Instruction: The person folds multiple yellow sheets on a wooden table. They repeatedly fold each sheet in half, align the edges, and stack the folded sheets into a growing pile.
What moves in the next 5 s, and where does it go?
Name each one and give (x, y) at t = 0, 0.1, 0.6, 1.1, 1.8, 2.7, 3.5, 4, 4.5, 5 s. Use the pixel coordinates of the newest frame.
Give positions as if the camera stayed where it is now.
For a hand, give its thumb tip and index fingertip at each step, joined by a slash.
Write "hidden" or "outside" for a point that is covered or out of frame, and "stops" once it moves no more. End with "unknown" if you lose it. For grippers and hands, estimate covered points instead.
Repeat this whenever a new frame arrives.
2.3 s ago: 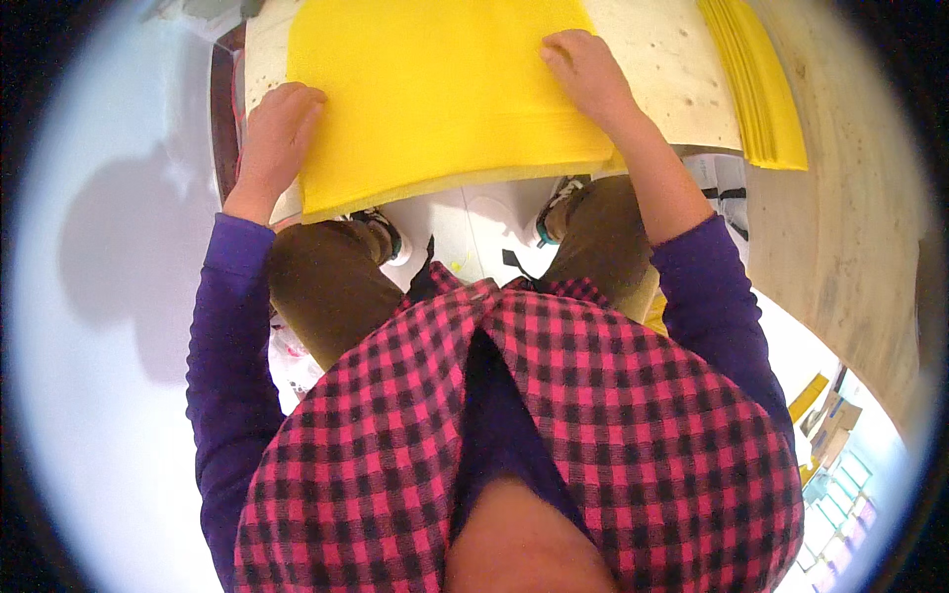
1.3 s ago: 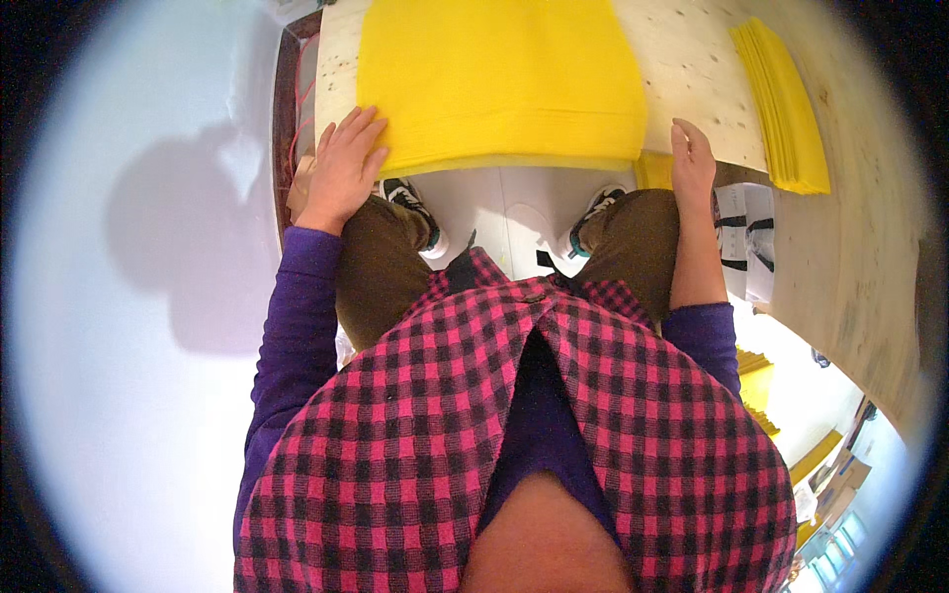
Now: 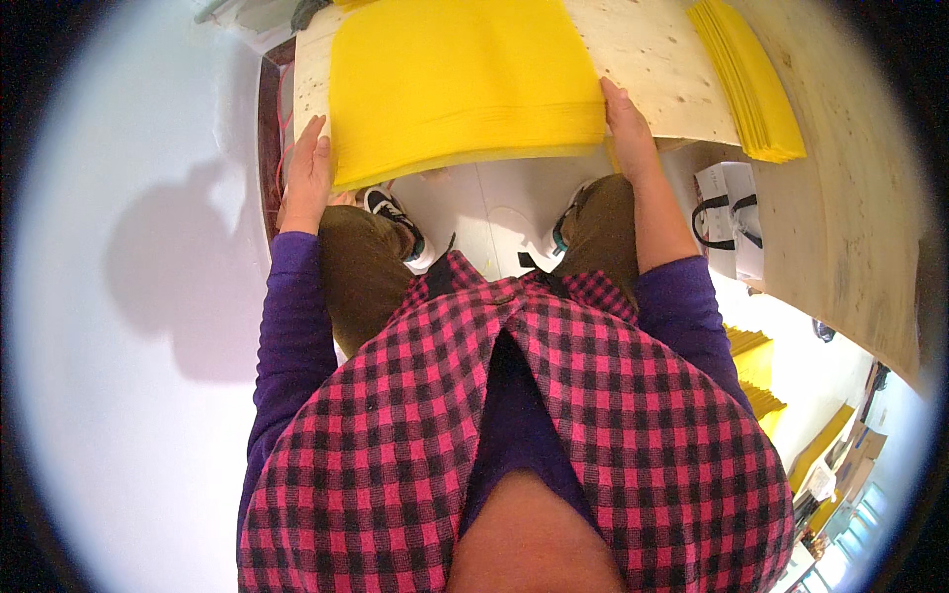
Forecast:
stack of yellow sheets: (463, 71) (464, 69) (459, 63) (459, 65) (474, 64) (486, 69) (562, 123) stops
left hand: (326, 138)/(321, 118) (322, 136)/(318, 117) (361, 98)/(360, 93) (358, 95)/(358, 85) (305, 110)/(318, 102) (301, 116)/(308, 107) unknown
right hand: (623, 89)/(601, 84) (630, 87)/(607, 79) (557, 61)/(565, 66) (568, 49)/(568, 45) (623, 82)/(600, 80) (629, 93)/(601, 87) (586, 136)/(592, 108) (589, 132)/(588, 110) (576, 121)/(590, 100) (572, 80)/(575, 64)

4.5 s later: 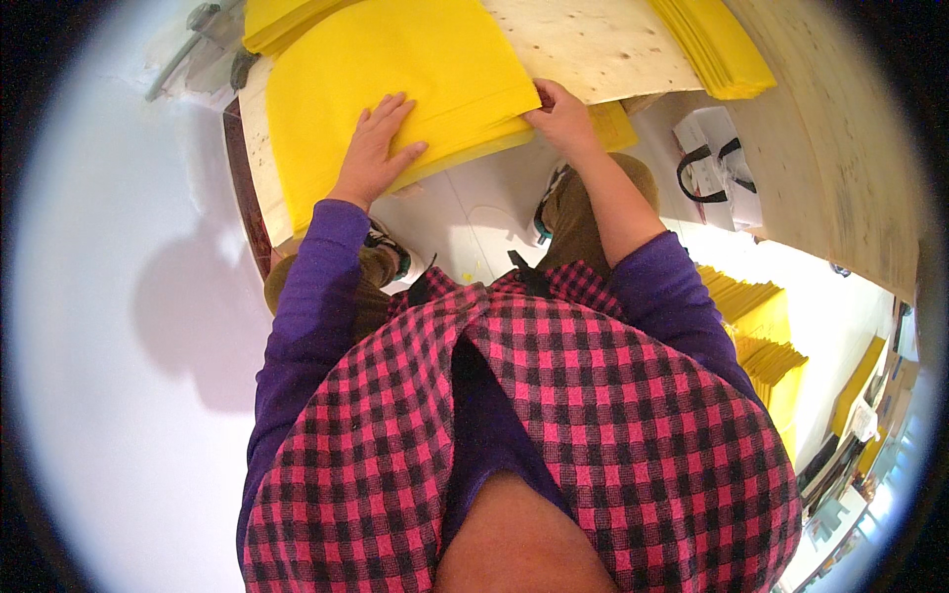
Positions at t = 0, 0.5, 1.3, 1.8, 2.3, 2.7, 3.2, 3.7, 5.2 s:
thin bunch of yellow sheets: (397, 82) (385, 88) (373, 85) (373, 86) (372, 87) (373, 87) (374, 87) (373, 88) (360, 77)
left hand: (423, 145)/(410, 103) (430, 155)/(413, 101) (409, 129)/(408, 100) unknown
right hand: (517, 108)/(528, 82) (500, 68)/(498, 51) (543, 117)/(541, 102) (532, 114)/(536, 85) (521, 93)/(512, 71) (526, 88)/(518, 81) (527, 76)/(520, 73) (514, 52)/(509, 46) (562, 85)/(550, 80)

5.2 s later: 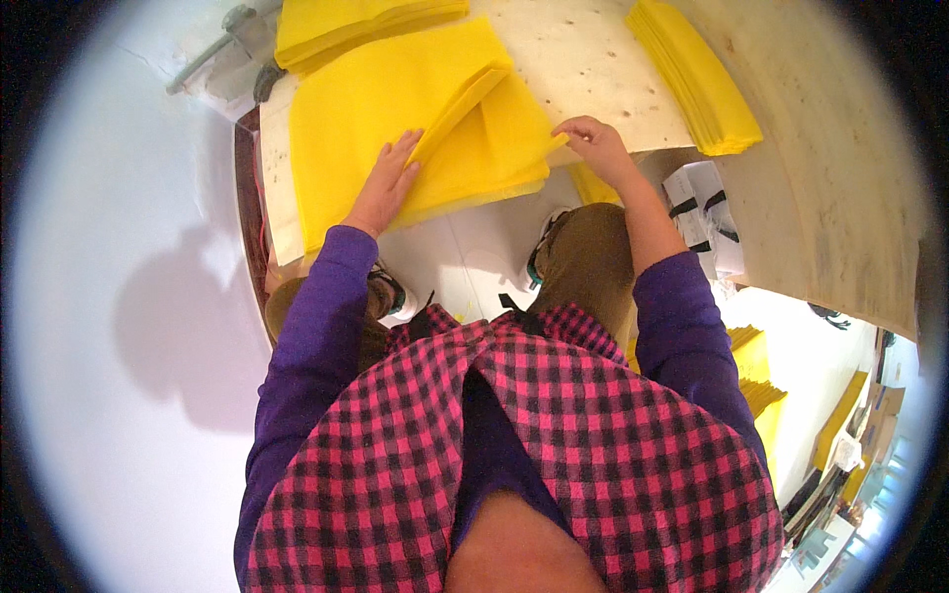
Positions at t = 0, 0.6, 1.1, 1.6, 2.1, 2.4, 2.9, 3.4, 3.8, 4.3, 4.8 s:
thin bunch of yellow sheets: (385, 111) (385, 109) (381, 115) (380, 112) (378, 114) (382, 109) (386, 112) (369, 118) (367, 118) (359, 106) (338, 115)
single yellow sheet: (512, 136) (516, 123) (513, 128) (516, 127) (526, 130) (526, 130) (526, 130) (483, 121) (502, 116) (497, 117) (480, 123)
left hand: (417, 166)/(417, 135) (405, 160)/(395, 138) (403, 161)/(395, 143) (407, 158)/(402, 137) (414, 163)/(411, 136) (422, 165)/(427, 136) (423, 167)/(434, 136) (406, 158)/(405, 132) (396, 159)/(393, 139) (373, 153)/(376, 143) (333, 141)/(336, 128)
right hand: (568, 139)/(558, 134) (579, 153)/(574, 145) (578, 159)/(571, 150) (583, 142)/(581, 135) (464, 130)/(484, 110) (419, 125)/(438, 109) (451, 120)/(455, 116) (502, 107)/(534, 91) (528, 124)/(547, 117) (555, 124)/(560, 127) (546, 128)/(548, 125)

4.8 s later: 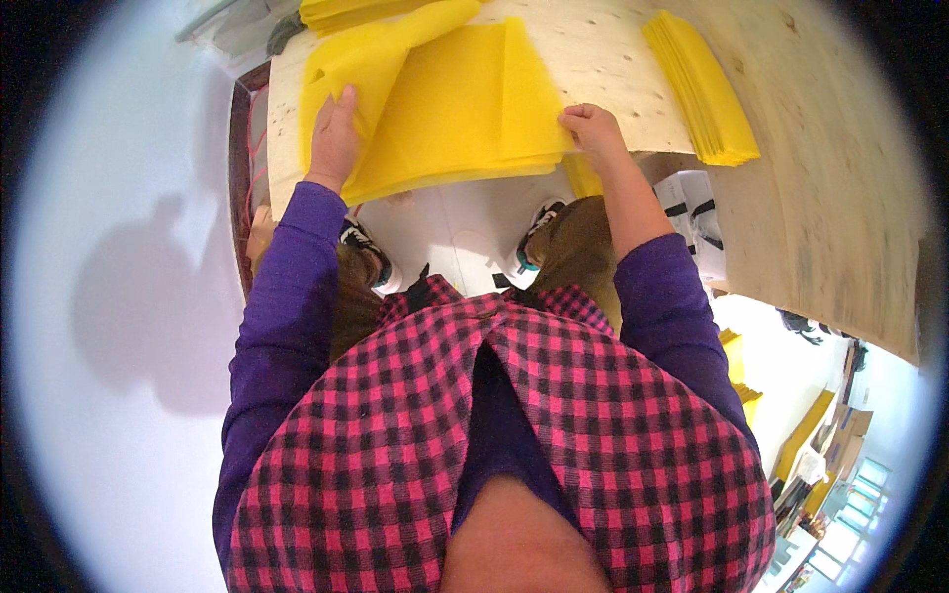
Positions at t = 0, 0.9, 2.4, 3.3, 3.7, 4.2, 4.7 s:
thin bunch of yellow sheets: (363, 71) (195, 113) (195, 163) (198, 151) (202, 143) (202, 140) (204, 134)
single yellow sheet: (501, 101) (439, 85) (393, 93) outside outside outside outside
left hand: (355, 95)/(357, 85) (130, 147)/(143, 120) (155, 185)/(160, 161) (164, 181)/(174, 154) (168, 180)/(178, 153) (164, 186)/(175, 157) (164, 168)/(178, 142)
right hand: (559, 116)/(561, 114) (428, 175)/(422, 129) (443, 129)/(447, 122) unknown

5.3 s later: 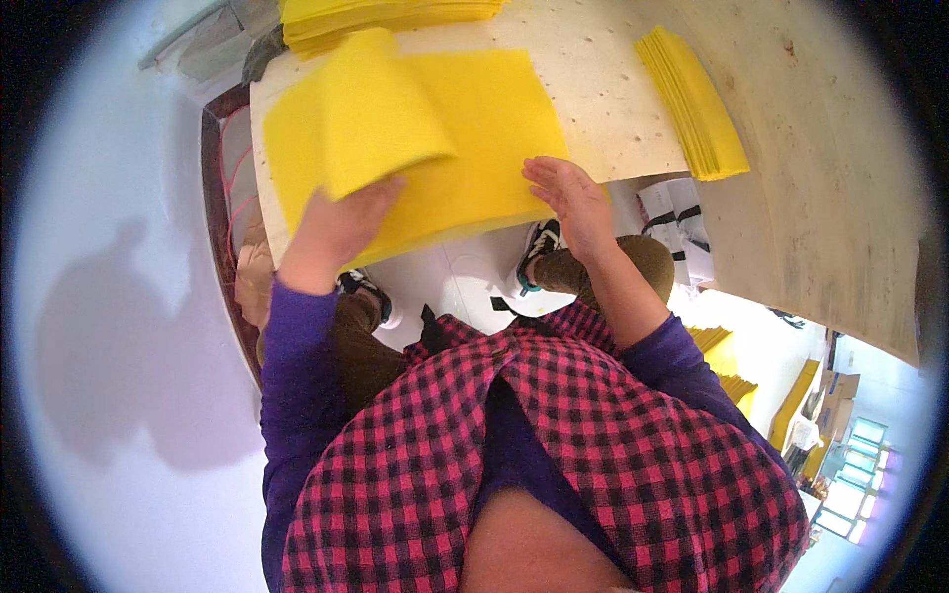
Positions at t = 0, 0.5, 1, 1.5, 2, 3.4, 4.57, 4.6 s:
stack of yellow sheets: (482, 148) (482, 148) (482, 148) (482, 148) (424, 162) (437, 136) (426, 137) (427, 136)
thin bunch of yellow sheets: (356, 126) (406, 126) (410, 130) (402, 143) hidden hidden hidden hidden
left hand: (388, 185)/(388, 169) (427, 209)/(443, 180) (426, 222)/(443, 181) (428, 283)/(419, 260) (363, 246)/(384, 227) (306, 144)/(306, 130) (315, 152)/(316, 143) (315, 154)/(316, 144)
right hand: (562, 164)/(537, 160) (561, 150)/(512, 162) (524, 121)/(507, 129) (513, 122)/(506, 120) (560, 154)/(546, 148) (560, 84)/(552, 81) (531, 90)/(530, 87) (530, 91)/(530, 88)

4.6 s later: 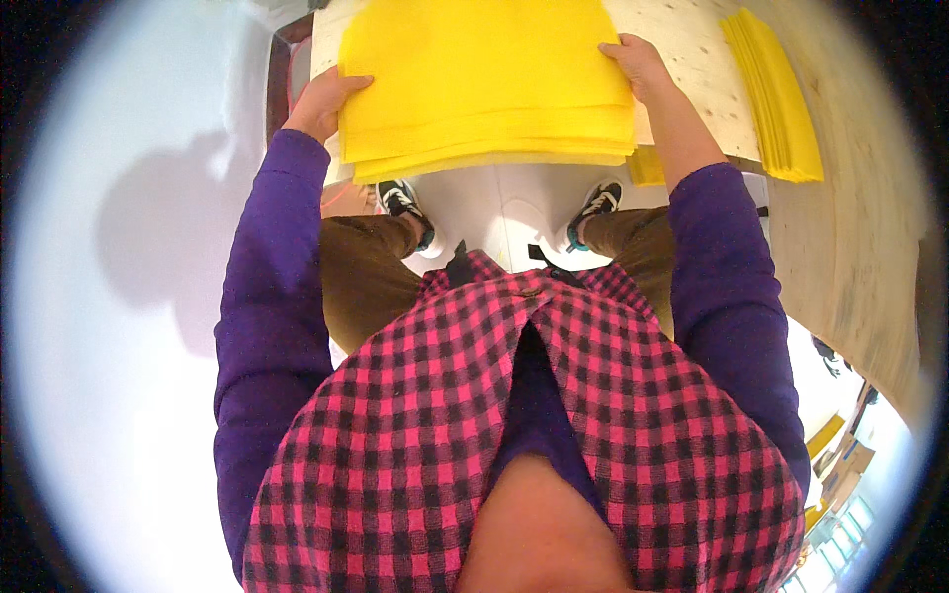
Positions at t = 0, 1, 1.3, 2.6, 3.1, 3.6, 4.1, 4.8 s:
left hand: (370, 75)/(374, 67) (367, 84)/(363, 64) (355, 77)/(333, 60) (324, 79)/(345, 76) (328, 96)/(327, 87) (373, 80)/(371, 72) (379, 94)/(380, 83) (398, 89)/(401, 71)
right hand: (598, 43)/(600, 40) (603, 64)/(618, 43) (626, 63)/(634, 56) (627, 71)/(617, 70) (646, 78)/(636, 72) (582, 77)/(586, 63) (576, 87)/(581, 71) (633, 78)/(630, 65)

